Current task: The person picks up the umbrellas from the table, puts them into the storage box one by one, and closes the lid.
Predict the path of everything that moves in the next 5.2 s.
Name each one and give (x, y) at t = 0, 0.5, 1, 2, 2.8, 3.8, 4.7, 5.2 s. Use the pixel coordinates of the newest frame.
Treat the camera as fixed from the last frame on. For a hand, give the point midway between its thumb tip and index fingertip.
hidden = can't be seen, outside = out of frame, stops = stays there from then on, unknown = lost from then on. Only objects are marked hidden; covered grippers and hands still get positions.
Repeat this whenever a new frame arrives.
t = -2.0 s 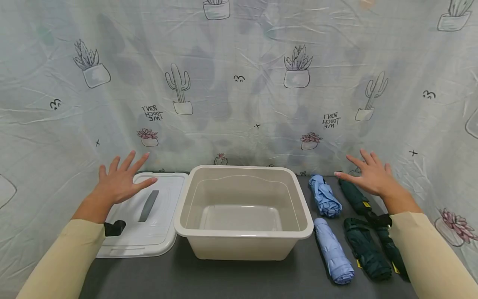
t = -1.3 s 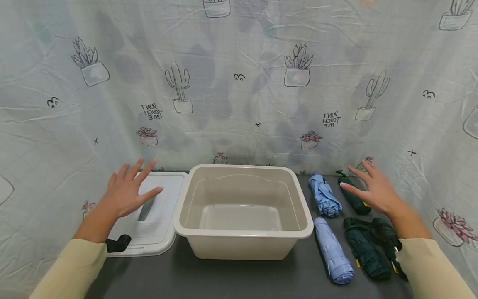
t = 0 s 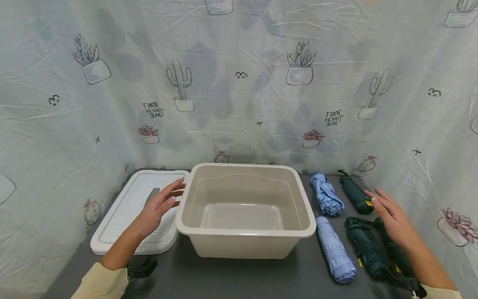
dark green folded umbrella with strap: (396, 248) (396, 248) (396, 248) (396, 248) (396, 248) (397, 247) (395, 238) (387, 230)
right hand: (370, 198) (372, 214) (379, 228) (385, 242) (386, 247) (387, 245) (387, 233) (380, 224)

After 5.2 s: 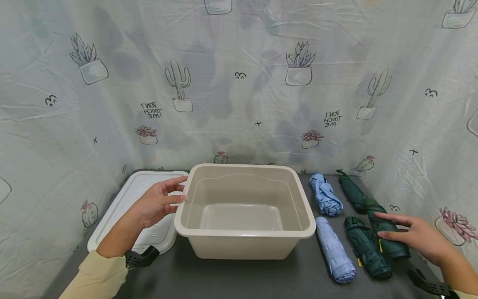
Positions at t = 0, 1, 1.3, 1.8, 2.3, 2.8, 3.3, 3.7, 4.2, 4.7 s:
dark green folded umbrella with strap: (387, 230) (371, 213) (366, 206) (359, 200) (346, 196) (329, 193) (313, 188) (302, 188) (286, 189) (271, 192)
right hand: (379, 223) (362, 207) (359, 201) (352, 193) (339, 190) (321, 188) (306, 181) (296, 179) (279, 179) (263, 183)

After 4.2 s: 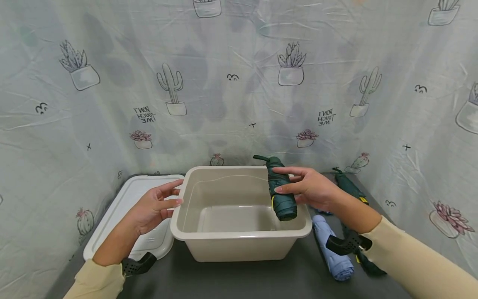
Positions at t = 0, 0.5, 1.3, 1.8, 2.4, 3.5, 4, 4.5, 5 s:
dark green folded umbrella with strap: (281, 189) (267, 193) (246, 199) (236, 200) (223, 206) (213, 219) (207, 221) stops
right hand: (274, 179) (258, 183) (236, 190) (224, 192) (212, 200) (204, 218) (203, 219) (205, 208) (216, 186)

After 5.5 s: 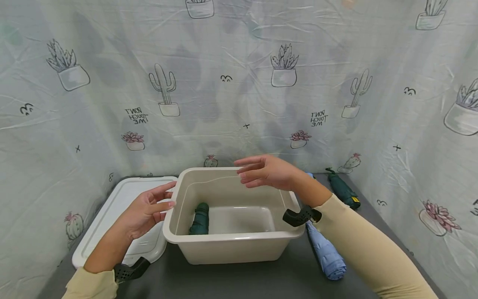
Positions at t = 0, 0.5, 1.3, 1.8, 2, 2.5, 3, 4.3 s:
right hand: (237, 171) (260, 168) (300, 178) (319, 188) (325, 193) (338, 204) (347, 215) (352, 234)

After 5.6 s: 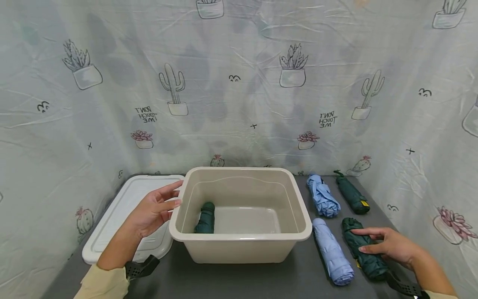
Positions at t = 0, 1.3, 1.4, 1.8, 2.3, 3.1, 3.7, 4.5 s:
dark green loosely rolled umbrella: (364, 248) (365, 249) (365, 248) (364, 248) (364, 248) (365, 248) (357, 230) (339, 209)
right hand: (356, 242) (356, 242) (356, 242) (356, 242) (354, 242) (354, 240) (347, 221) (331, 201)

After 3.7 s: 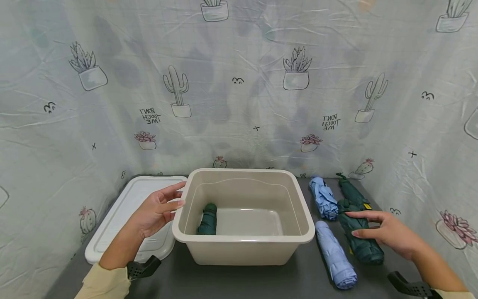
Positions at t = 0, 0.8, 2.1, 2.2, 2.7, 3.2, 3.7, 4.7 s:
dark green loosely rolled umbrella: (360, 233) (343, 212) (308, 194) (304, 193) (290, 190) (269, 194) (252, 202) (232, 216)
right hand: (350, 224) (334, 203) (299, 185) (296, 182) (284, 178) (261, 184) (242, 194) (221, 212)

